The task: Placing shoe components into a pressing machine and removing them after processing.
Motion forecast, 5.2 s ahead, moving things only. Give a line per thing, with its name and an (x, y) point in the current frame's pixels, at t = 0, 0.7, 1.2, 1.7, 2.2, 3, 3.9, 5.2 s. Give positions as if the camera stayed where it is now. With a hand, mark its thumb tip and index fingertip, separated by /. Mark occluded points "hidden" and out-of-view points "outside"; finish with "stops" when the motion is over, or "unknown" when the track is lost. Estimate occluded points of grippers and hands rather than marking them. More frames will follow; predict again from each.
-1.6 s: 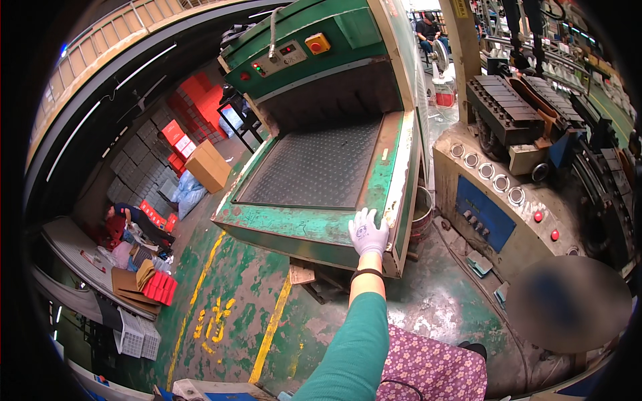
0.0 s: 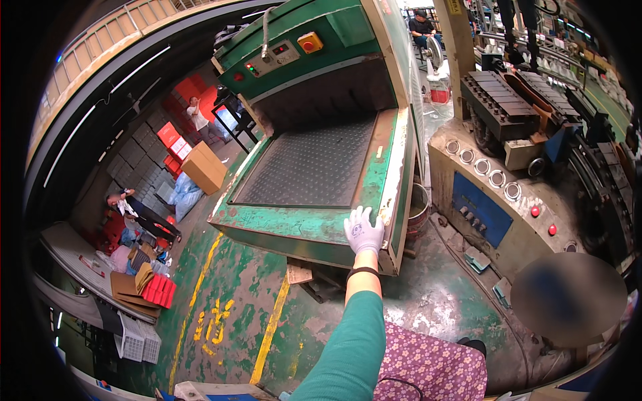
right hand: (512, 391)/(526, 398) (514, 393)/(527, 400) (504, 398)/(522, 400) stops

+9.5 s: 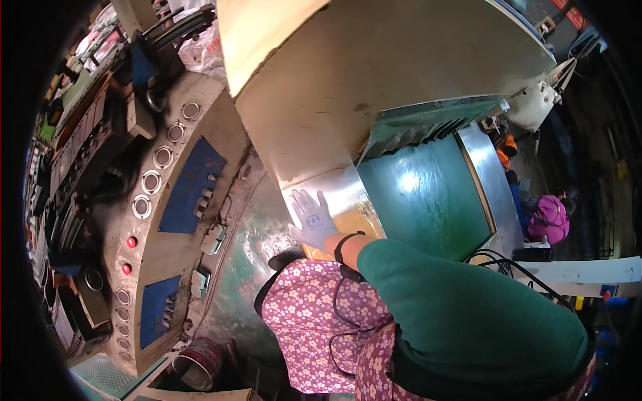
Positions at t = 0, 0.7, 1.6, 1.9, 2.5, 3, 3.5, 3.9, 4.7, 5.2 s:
right hand: (292, 226)/(293, 197) (374, 160)/(372, 154) (375, 175)/(375, 159) (336, 176)/(354, 161) (338, 176)/(355, 163) (339, 180)/(355, 167) (338, 178)/(354, 166) (337, 179)/(355, 166) (338, 176)/(354, 163) (333, 172)/(347, 159)

